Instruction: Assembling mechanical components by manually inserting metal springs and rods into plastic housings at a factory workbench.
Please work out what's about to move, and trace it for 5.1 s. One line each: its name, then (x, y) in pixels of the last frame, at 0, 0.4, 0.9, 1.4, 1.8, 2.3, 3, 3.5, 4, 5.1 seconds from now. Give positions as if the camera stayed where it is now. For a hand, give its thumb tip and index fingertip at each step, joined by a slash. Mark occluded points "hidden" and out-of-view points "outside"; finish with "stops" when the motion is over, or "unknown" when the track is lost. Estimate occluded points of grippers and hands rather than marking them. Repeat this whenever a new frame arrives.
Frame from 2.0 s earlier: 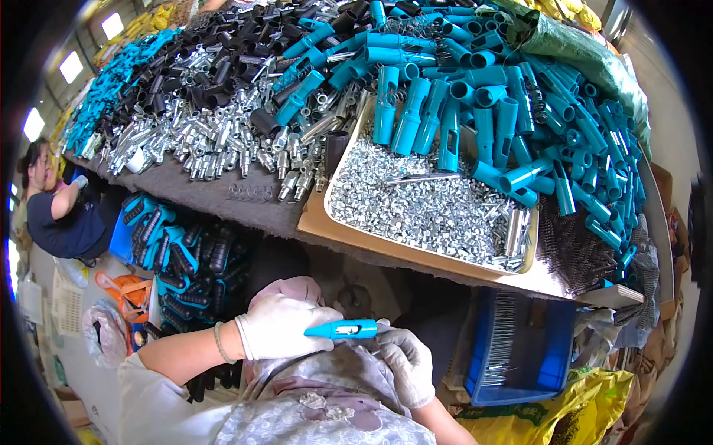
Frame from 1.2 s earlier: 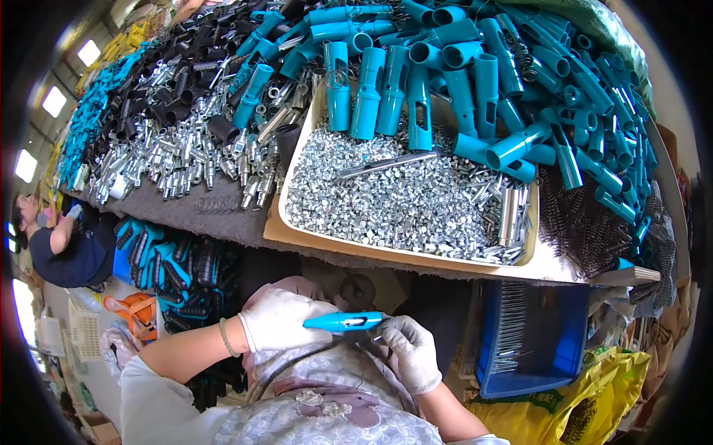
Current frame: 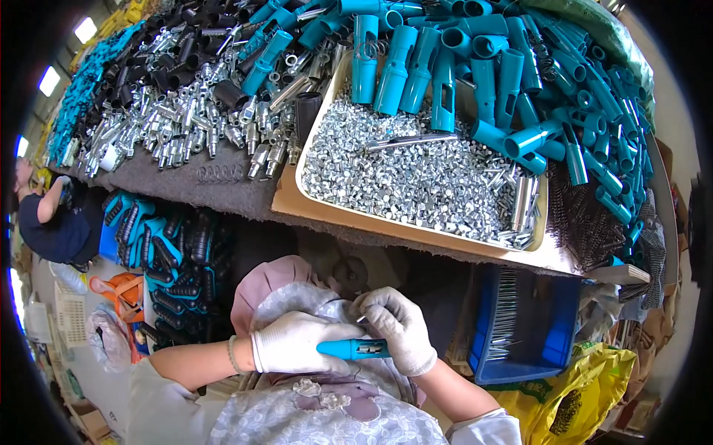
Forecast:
teal slotted plastic housing: (353, 349) (354, 347) (341, 333) (336, 324) (341, 322) (340, 328) (336, 333) (333, 336) (332, 335) (342, 331)
steel tube mechanism: (367, 348) (364, 346) (346, 333) (341, 324) (346, 322) (345, 328) (343, 332) (343, 335) hidden (347, 331)
small metal pin: (361, 319) (358, 317) (394, 328) (374, 322) hidden hidden hidden hidden hidden hidden
left hand: (352, 370)/(360, 338) (347, 365)/(356, 340) (324, 351)/(341, 321) (325, 340)/(339, 313) (333, 339)/(338, 314) (328, 347)/(332, 319) (328, 349)/(332, 319) (327, 355)/(334, 323) (331, 348)/(342, 318) (331, 345)/(338, 322)
right hand: (369, 307)/(363, 311) (367, 307)/(358, 310) (401, 320)/(396, 321) (381, 323)/(367, 313) (380, 319)/(371, 319) (378, 322)/(374, 320) (386, 328)/(383, 318) (366, 345)/(367, 337) (361, 343)/(360, 339) (511, 192)/(506, 188)

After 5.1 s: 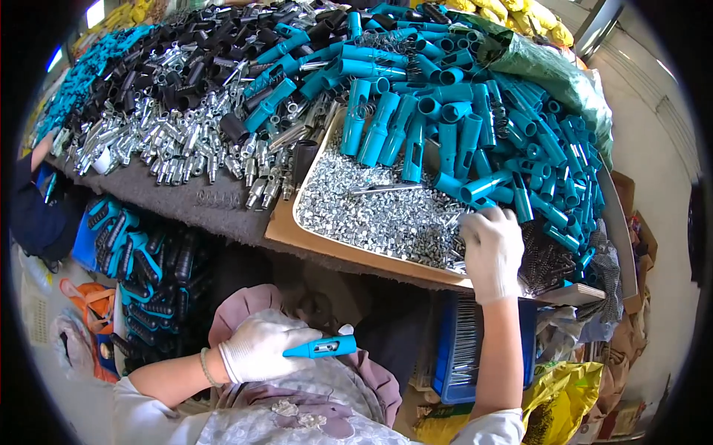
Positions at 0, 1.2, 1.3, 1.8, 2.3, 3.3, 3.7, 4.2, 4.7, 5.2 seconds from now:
small metal pin: hidden hidden hidden hidden (381, 325) hidden hidden hidden (365, 342) hidden
left hand: (311, 361)/(317, 340) (308, 359)/(317, 332) (307, 359)/(316, 331) (318, 360)/(316, 336) (313, 364)/(320, 338) (311, 378)/(323, 342) (304, 374)/(317, 340) (310, 364)/(315, 336) (309, 356)/(314, 332) (313, 356)/(319, 324)
right hand: (467, 230)/(463, 227) (358, 343)/(356, 336) (347, 345)/(345, 339) (344, 352)/(345, 345) (388, 327)/(388, 322) (341, 355)/(339, 348) (364, 355)/(357, 337) (352, 368)/(347, 346) (372, 346)/(362, 337) (451, 252)/(451, 235)

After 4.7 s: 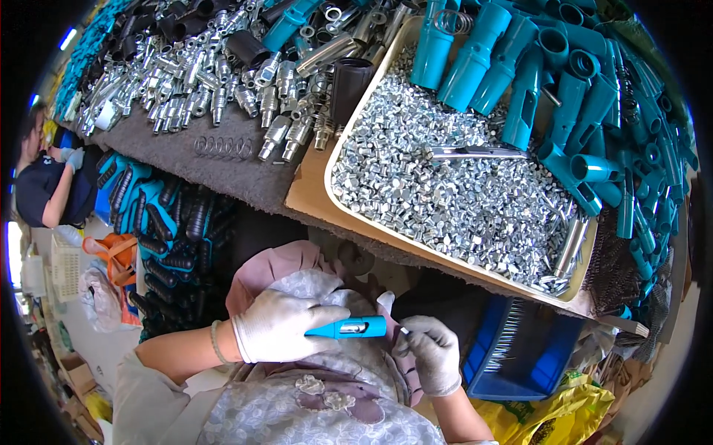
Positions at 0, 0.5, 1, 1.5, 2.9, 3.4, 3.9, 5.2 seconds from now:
teal slotted plastic housing: (346, 328) (355, 332) (421, 318) (552, 207) stops
steel tube mechanism: (352, 328) (361, 332) (315, 312) (322, 305) (424, 180) hidden hidden (402, 195)
thin metal rod with cylindrical head: hidden hidden hidden hidden (436, 314) (440, 340) (420, 366) (368, 337)
left hand: (335, 345)/(345, 318) (338, 355)/(351, 318) (346, 338)/(370, 276) (310, 338)/(326, 285) (403, 205)/(432, 173) (508, 247)/(515, 243) (530, 223)/(531, 219) (342, 340)/(338, 332)
right hand: (411, 337)/(401, 323) (539, 261)/(549, 245) (503, 294)/(486, 282) (534, 254)/(557, 230) (484, 322)/(467, 298) (462, 337)/(428, 323) (421, 361)/(420, 308) (364, 350)/(352, 340)

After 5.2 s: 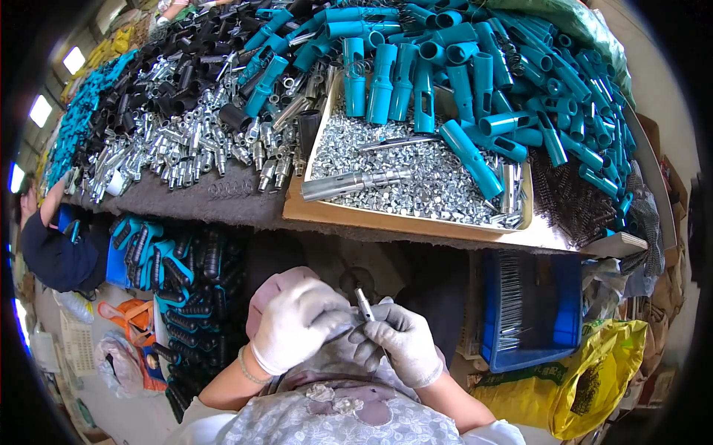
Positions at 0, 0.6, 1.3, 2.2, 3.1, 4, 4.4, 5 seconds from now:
thin metal rod with cylindrical head: (369, 316) (368, 312) (345, 330) (348, 323) (397, 297) (447, 262) (411, 284) (403, 276)
left hand: (345, 316)/(340, 309) (352, 323)/(343, 321) (342, 333)/(340, 323) (344, 317)/(349, 314) (386, 298)/(384, 299) (421, 295)/(421, 267) (375, 281)/(378, 277) (362, 259)/(363, 251)
right hand: (368, 326)/(357, 323) (365, 326)/(366, 314) (353, 340)/(356, 324) (350, 330)/(356, 317) (397, 308)/(394, 297) (458, 265)/(439, 245) (414, 297)/(410, 274) (413, 287)/(412, 281)

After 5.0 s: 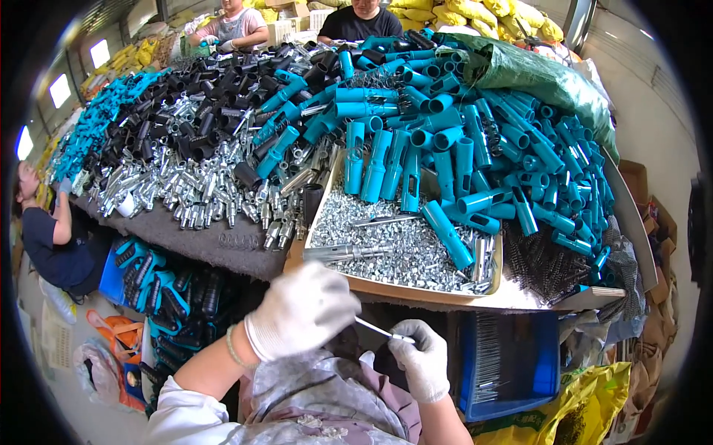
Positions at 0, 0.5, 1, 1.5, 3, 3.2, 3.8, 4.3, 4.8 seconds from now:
teal slotted plastic housing: (447, 235) (447, 235) (447, 235) (447, 235) (447, 235) (447, 235) (447, 235) (447, 235) (486, 219)
steel tube mechanism: (346, 253) (349, 244) (350, 384) (326, 371) (334, 382) (332, 381) (343, 369) (332, 360) (320, 360)
thin metal rod with cylindrical head: (383, 332) (426, 319) (350, 325) (408, 362) (368, 374) hidden hidden hidden hidden
left hand: (348, 315)/(350, 308) (344, 260)/(354, 244) (353, 400)/(369, 371) (327, 380)/(328, 363) (334, 394)/(337, 374) (339, 392)/(340, 373) (338, 384)/(339, 364) (326, 374)/(325, 356) (319, 374)/(316, 353)
right hand: (391, 341)/(391, 336) (442, 332)/(439, 335) (372, 334)/(374, 327) (428, 368)/(428, 361) (380, 366)/(358, 359) (368, 367)/(348, 358) (365, 350)/(345, 346) (434, 301)/(425, 288) (490, 245)/(497, 229)

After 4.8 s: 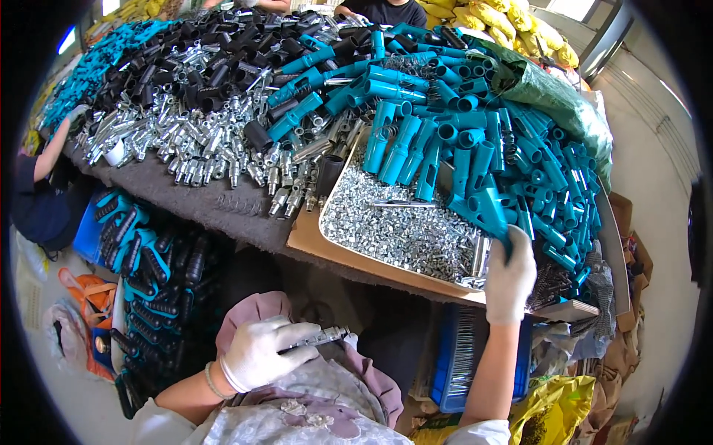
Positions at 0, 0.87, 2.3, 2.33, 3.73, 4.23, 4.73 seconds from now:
teal slotted plastic housing: (495, 220) (361, 365) (353, 366) (365, 362) (332, 344) (336, 354) (347, 362)
steel tube mechanism: (316, 339) (317, 368) hidden hidden hidden hidden hidden
left hand: (313, 354)/(313, 332) (327, 382)/(338, 349) (353, 381)/(364, 350) (350, 379)/(361, 348) (334, 356)/(340, 324) (326, 367)/(333, 341) (322, 378)/(337, 351)
right hand: (494, 245)/(502, 232) (368, 372)/(365, 352) (375, 349)/(369, 331) (382, 339)/(377, 326) (358, 345)/(361, 338) (357, 362)/(363, 344) (345, 378)/(346, 355)

